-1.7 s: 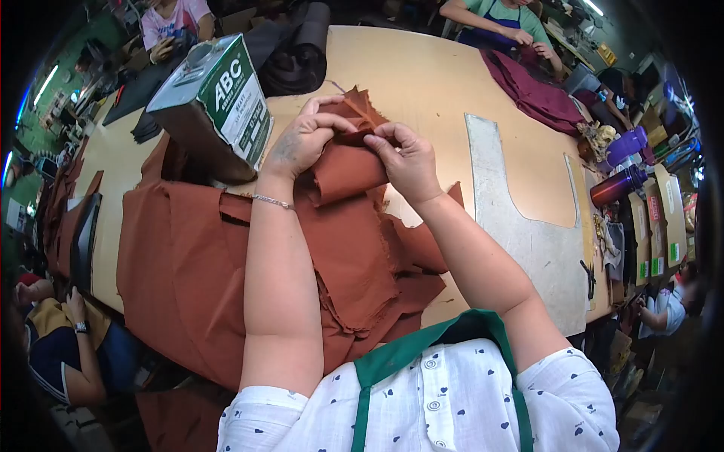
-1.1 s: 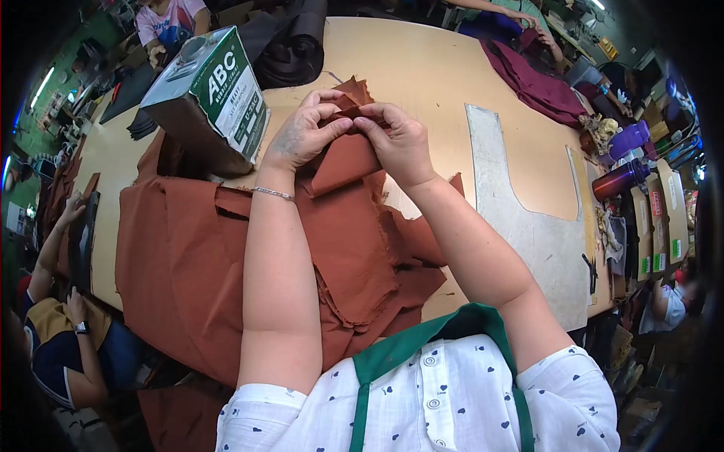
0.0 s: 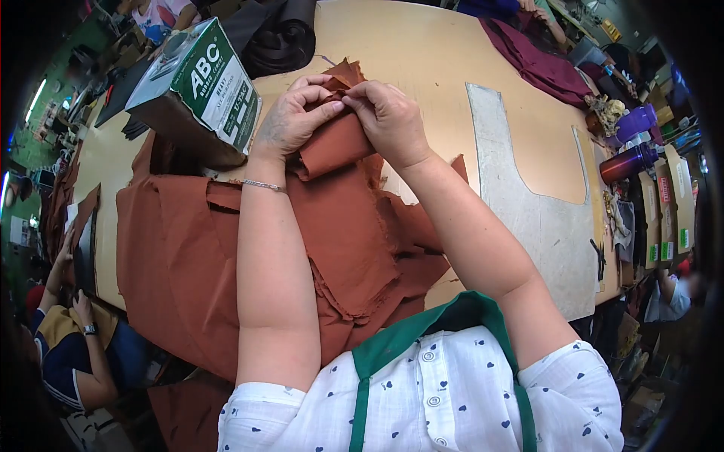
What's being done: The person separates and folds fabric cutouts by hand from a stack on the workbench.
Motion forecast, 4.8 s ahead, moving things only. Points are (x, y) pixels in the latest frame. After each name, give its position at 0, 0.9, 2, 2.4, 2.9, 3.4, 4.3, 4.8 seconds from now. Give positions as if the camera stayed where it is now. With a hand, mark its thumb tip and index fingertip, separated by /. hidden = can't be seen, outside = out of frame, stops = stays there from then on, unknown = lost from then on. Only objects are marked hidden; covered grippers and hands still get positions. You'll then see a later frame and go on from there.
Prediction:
left hand: (338, 108)/(339, 103) (319, 87)/(318, 92) (311, 109)/(294, 68) (326, 95)/(319, 65) (314, 104)/(301, 74) (316, 100)/(300, 73) (320, 88)/(301, 70) (339, 112)/(321, 97)
right hand: (352, 100)/(356, 97) (374, 120)/(382, 117) (370, 139)/(367, 137) (337, 90)/(351, 83) (344, 94)/(350, 89) (360, 83)/(364, 78) (351, 93)/(358, 92) (338, 150)/(324, 147)

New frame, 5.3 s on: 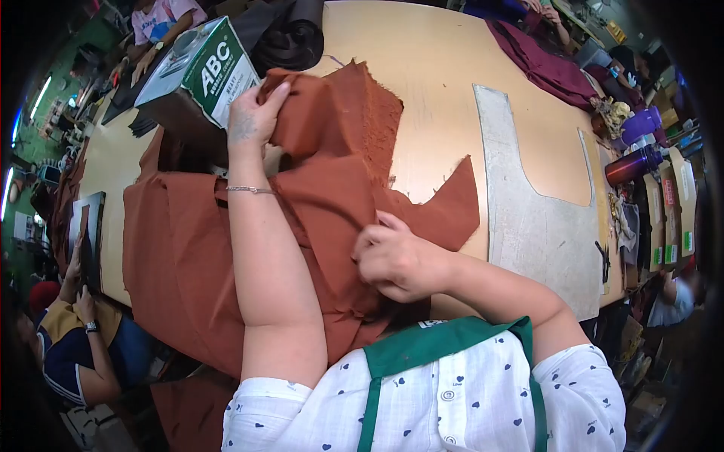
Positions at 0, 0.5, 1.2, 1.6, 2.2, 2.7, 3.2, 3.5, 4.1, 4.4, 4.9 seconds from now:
left hand: (288, 82)/(286, 86) (312, 62)/(330, 75) (328, 92)/(336, 85) (319, 86)/(320, 73) (329, 76)/(333, 74) (295, 82)/(293, 79) (301, 83)/(283, 70) (309, 81)/(301, 68) (311, 90)/(327, 86) (327, 95)/(325, 92) (327, 89)/(324, 90)
right hand: (381, 279)/(373, 279) (337, 104)/(354, 86) (355, 99)/(354, 88) (366, 93)/(375, 83) (334, 115)/(348, 119) (339, 174)/(349, 171) (381, 231)/(368, 215) (358, 128)/(370, 107) (341, 103)/(339, 93) (345, 103)/(353, 95) (349, 115)/(358, 109)

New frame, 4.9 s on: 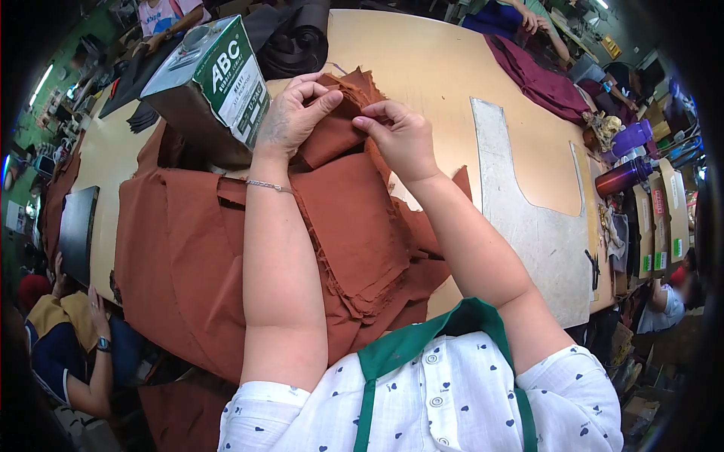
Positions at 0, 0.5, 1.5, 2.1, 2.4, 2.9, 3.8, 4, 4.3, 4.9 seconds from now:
stack of rust-brown fabric cutouts: (345, 189) (345, 190) (346, 188) (350, 188) (353, 189) (359, 183) (352, 190) (355, 188) (355, 191) (374, 195)
left hand: (338, 95)/(333, 96) (329, 91)/(336, 91) (337, 98)/(339, 92) (347, 99)/(327, 72) (358, 126)/(339, 91) (358, 89)/(350, 94) (325, 89)/(324, 89) (321, 92)/(323, 88) (335, 117)/(324, 97) (357, 147)/(352, 103)
right hand: (357, 122)/(366, 116) (352, 111)/(360, 103) (351, 98)/(355, 93) (395, 101)/(395, 94) (401, 106)/(402, 101) (361, 119)/(392, 100) (492, 421)/(478, 411) (517, 431)/(511, 412) (532, 420)/(519, 402) (404, 155)/(414, 134)

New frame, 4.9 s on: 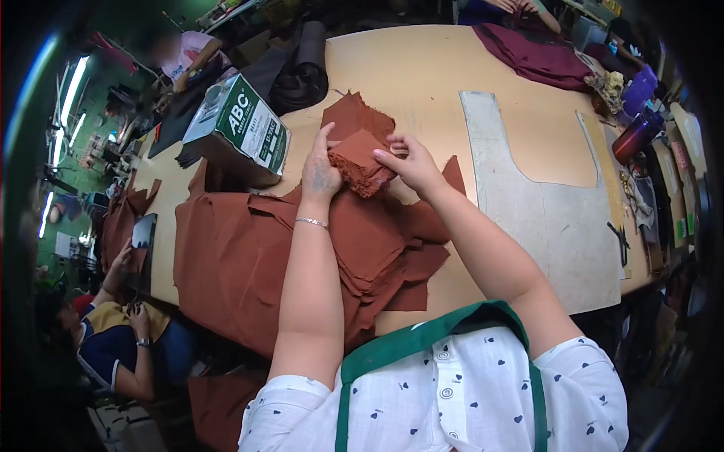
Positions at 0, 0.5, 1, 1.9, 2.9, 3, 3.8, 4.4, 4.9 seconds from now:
left hand: (345, 157)/(332, 124) (349, 154)/(342, 143) (344, 148)/(347, 139) (336, 144)/(337, 136) (329, 146)/(312, 129) (331, 148)/(313, 133) (330, 150)/(331, 130) (350, 152)/(346, 147) (349, 150)/(345, 149)
right hand: (374, 156)/(388, 137) (380, 144)/(389, 126) (363, 121)/(371, 115) (364, 150)/(372, 147) (354, 139)/(354, 130) (350, 147)/(355, 135) (365, 145)/(361, 138) (361, 155)/(361, 146) (353, 160)/(356, 147)

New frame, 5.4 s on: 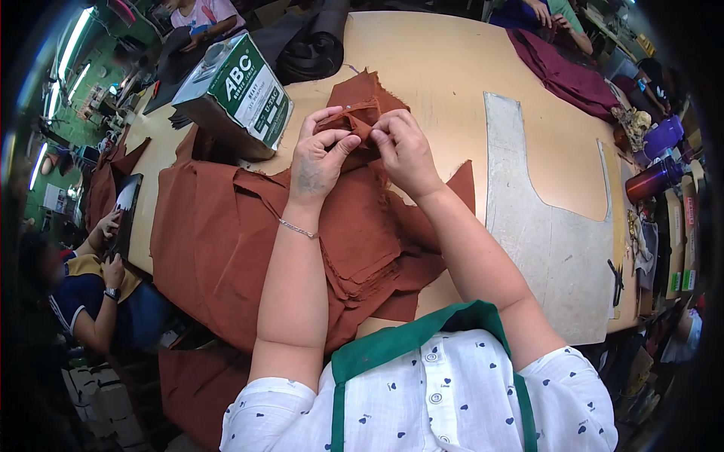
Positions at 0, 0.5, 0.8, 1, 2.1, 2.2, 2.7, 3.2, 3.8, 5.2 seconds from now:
stack of rust-brown fabric cutouts: (358, 186) (355, 187) (357, 187) (358, 186) (357, 185) (358, 185) (358, 188) (358, 185) (353, 176) (376, 202)
left hand: (361, 142)/(356, 134) (361, 144)/(357, 138) (357, 140)/(354, 138) (357, 138)/(357, 136) (350, 137)/(349, 134) (353, 138)/(353, 133) (362, 139)/(359, 136) (350, 145)/(348, 152) (300, 111)/(307, 117) (354, 142)/(351, 140)
right hand: (375, 132)/(377, 132) (378, 126)/(380, 129) (371, 140)/(380, 133) (366, 147)/(373, 135) (371, 142)/(378, 133) (366, 146)/(373, 136) (372, 145)/(370, 141) (399, 113)/(400, 111) (351, 95)/(360, 82) (387, 105)/(353, 113)

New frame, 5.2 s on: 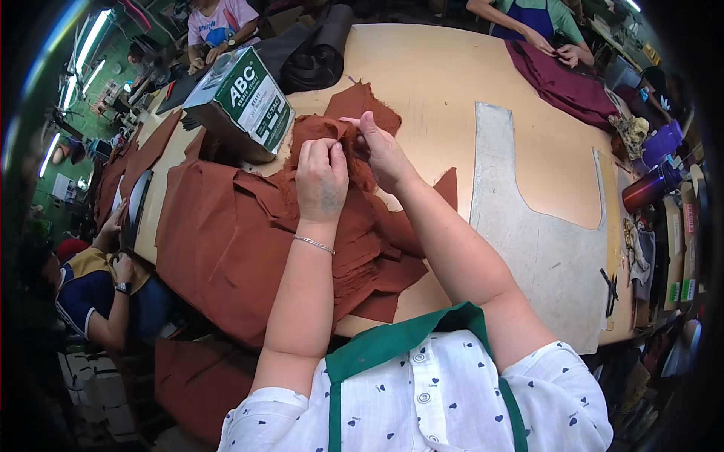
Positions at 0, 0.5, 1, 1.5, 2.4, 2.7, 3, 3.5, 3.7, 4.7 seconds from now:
stack of rust-brown fabric cutouts: (355, 201) (343, 200) (324, 213) (347, 204) (338, 220) (338, 214) (341, 213) (342, 214) (341, 208) (358, 210)
left hand: (337, 146)/(334, 145) (321, 186)/(329, 179) (292, 200)/(292, 197) (330, 195)/(328, 176) (321, 173)/(318, 185) (325, 177)/(327, 193) (323, 179)/(329, 190) (332, 189)/(329, 194) (323, 201)/(322, 206) (356, 151)/(351, 158)
right hand: (365, 113)/(338, 121) (350, 127)/(355, 113) (324, 141)/(327, 129) (333, 150)/(335, 134) (333, 192)/(331, 160) (334, 179)/(334, 154) (330, 182)/(328, 160) (340, 171)/(336, 157) (352, 146)/(348, 133) (358, 156)/(351, 147)

